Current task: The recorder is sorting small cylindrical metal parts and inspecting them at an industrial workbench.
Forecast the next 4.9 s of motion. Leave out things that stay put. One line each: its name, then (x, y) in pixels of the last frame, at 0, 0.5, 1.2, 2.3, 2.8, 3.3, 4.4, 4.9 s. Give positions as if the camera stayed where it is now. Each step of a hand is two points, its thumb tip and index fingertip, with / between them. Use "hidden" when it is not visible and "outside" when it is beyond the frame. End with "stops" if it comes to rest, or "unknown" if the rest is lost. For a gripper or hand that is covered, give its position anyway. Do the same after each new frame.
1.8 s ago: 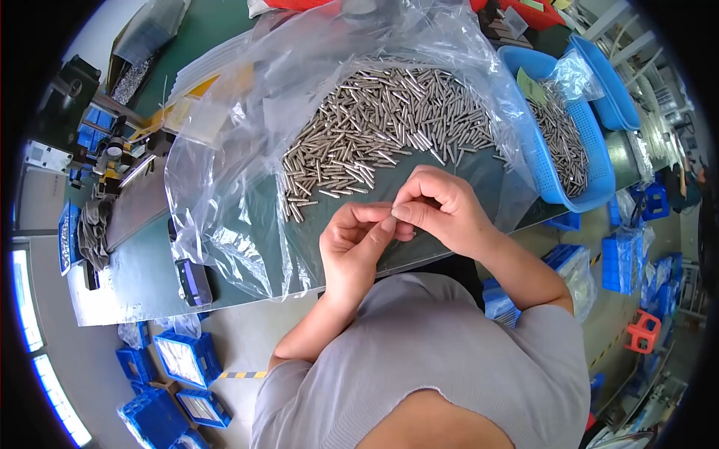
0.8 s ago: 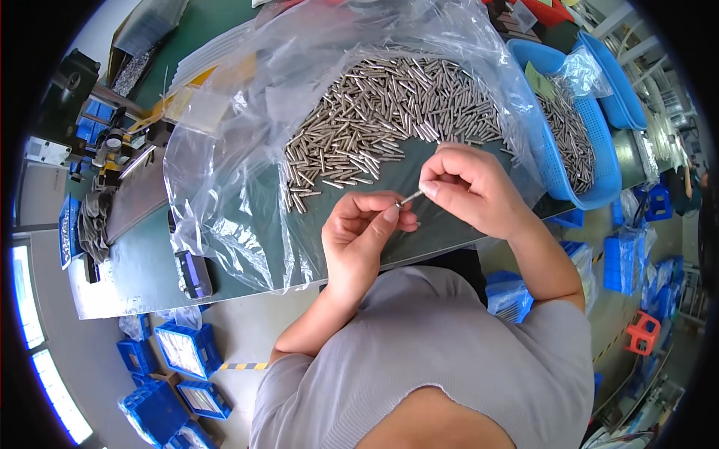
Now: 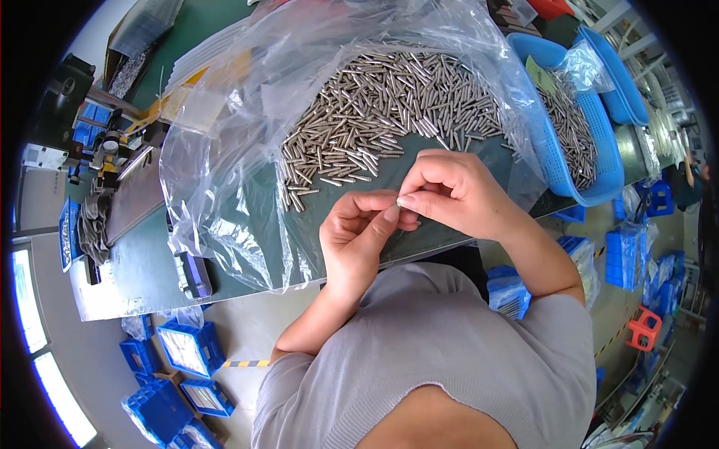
metal pin: (400, 202) (462, 157) hidden hidden hidden hidden hidden hidden
metal pin: hidden hidden hidden hidden hidden hidden (393, 196) (562, 120)
right hand: (410, 200)/(414, 198) (467, 135)/(456, 146) (409, 167)/(414, 159) (400, 187)/(401, 184) (419, 176)/(419, 174) (422, 149)/(433, 141) (401, 193)/(395, 190) (571, 122)/(572, 119)

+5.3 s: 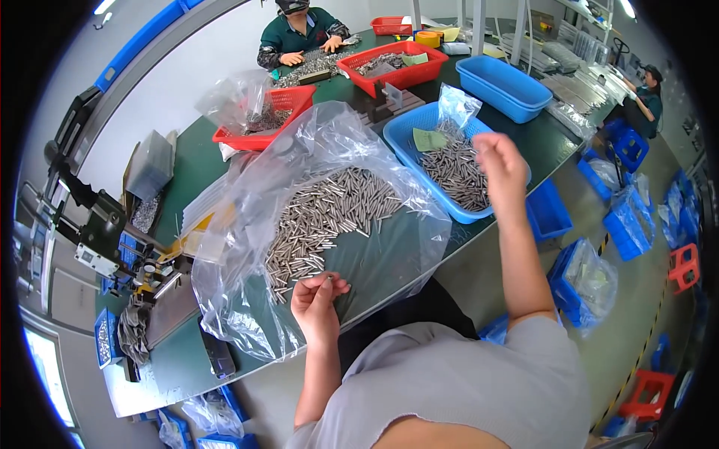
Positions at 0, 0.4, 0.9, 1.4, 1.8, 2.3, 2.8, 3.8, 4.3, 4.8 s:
small metal sleeve gauge: (329, 277) (329, 268) (329, 288) (328, 310) (315, 304) (318, 298) (321, 303) (316, 310) (320, 299) (310, 290)
pile of metal pins: (326, 213) (326, 213) (326, 213) (329, 213) (332, 214) (341, 212) (342, 210) (338, 211) (325, 222) (326, 216)
left hand: (325, 281)/(324, 278) (325, 273)/(324, 270) (355, 281)/(355, 278) (328, 318)/(326, 316) (313, 314)/(311, 310) (316, 306)/(314, 301) (319, 311)/(317, 305) (315, 316)/(313, 311) (317, 305)/(315, 301) (308, 295)/(307, 291)
right hand: (474, 150)/(468, 145) (386, 247)/(389, 243) (385, 249)/(387, 246) (302, 300)/(287, 289) (283, 297)/(275, 289) (314, 257)/(309, 252) (283, 274)/(278, 253) (293, 273)/(291, 268) (332, 242)/(331, 238) (341, 268)/(328, 259)

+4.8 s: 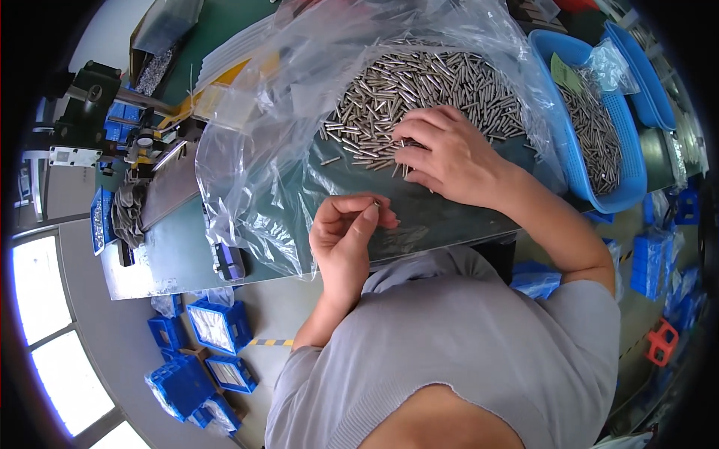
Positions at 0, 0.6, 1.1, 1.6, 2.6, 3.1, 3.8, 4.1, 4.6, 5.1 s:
metal pin: hidden hidden hidden (386, 172) (377, 183) (379, 192) hidden hidden hidden hidden
right hand: (418, 178)/(407, 162) (416, 170)/(404, 158) (414, 154)/(405, 146) (401, 171)/(402, 160) (392, 180)/(384, 175) (389, 188)/(392, 180) (398, 176)/(398, 168) (396, 178)/(397, 170) (390, 165)/(398, 160) (379, 189)/(388, 181)

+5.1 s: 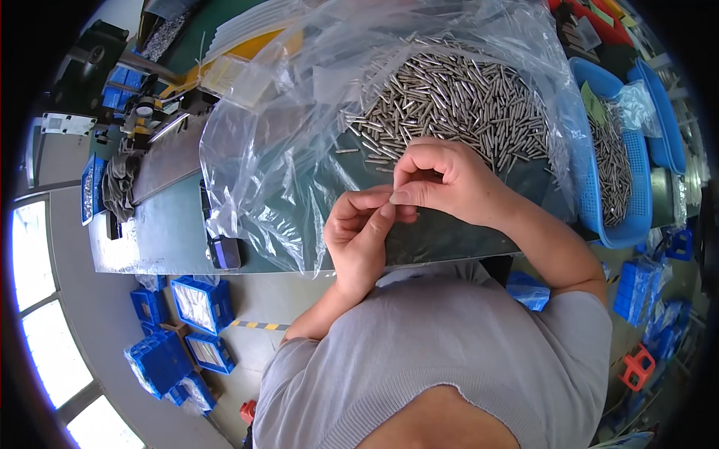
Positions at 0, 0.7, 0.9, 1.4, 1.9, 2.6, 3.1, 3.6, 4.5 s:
metal pin: hidden hidden hidden hidden (395, 190) (392, 194) (410, 172) hidden hidden
right hand: (399, 195)/(410, 187) (418, 153)/(418, 156) (410, 152)/(405, 156) (397, 184)/(398, 174) (401, 176)/(406, 178) (399, 182)/(406, 181) (416, 156)/(416, 159) (412, 182)/(419, 173) (406, 176)/(409, 168)

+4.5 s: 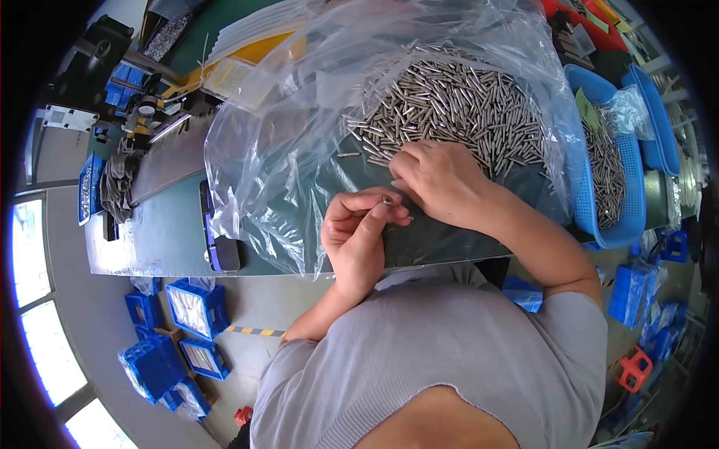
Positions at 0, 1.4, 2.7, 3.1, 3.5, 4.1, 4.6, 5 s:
metal pin: hidden (406, 178) hidden (441, 155) hidden hidden hidden hidden
metal pin: hidden hidden hidden hidden hidden (412, 187) (403, 198) (401, 198)
right hand: (404, 180)/(408, 172) (424, 167)/(420, 166) (398, 196)/(408, 191) (439, 136)/(438, 146) (437, 173)/(434, 166) (422, 181)/(432, 177) (410, 191)/(423, 184) (407, 190)/(421, 183)

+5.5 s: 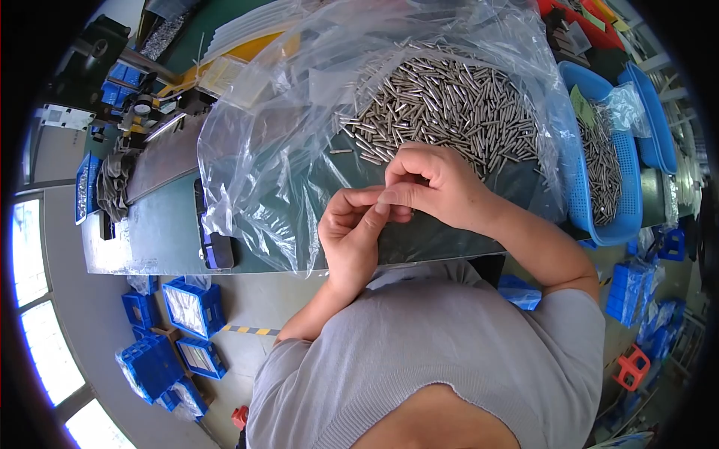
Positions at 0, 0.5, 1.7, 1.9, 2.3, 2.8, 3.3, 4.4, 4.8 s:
metal pin: hidden hidden (393, 166) (393, 163) (394, 178) (379, 190) (506, 132) hidden hidden
right hand: (387, 197)/(399, 186) (410, 173)/(413, 169) (411, 163)/(416, 152) (410, 162)/(416, 152) (404, 165)/(397, 170) (392, 188)/(390, 188) (526, 140)/(529, 134) (406, 184)/(409, 178) (404, 180)/(415, 176)

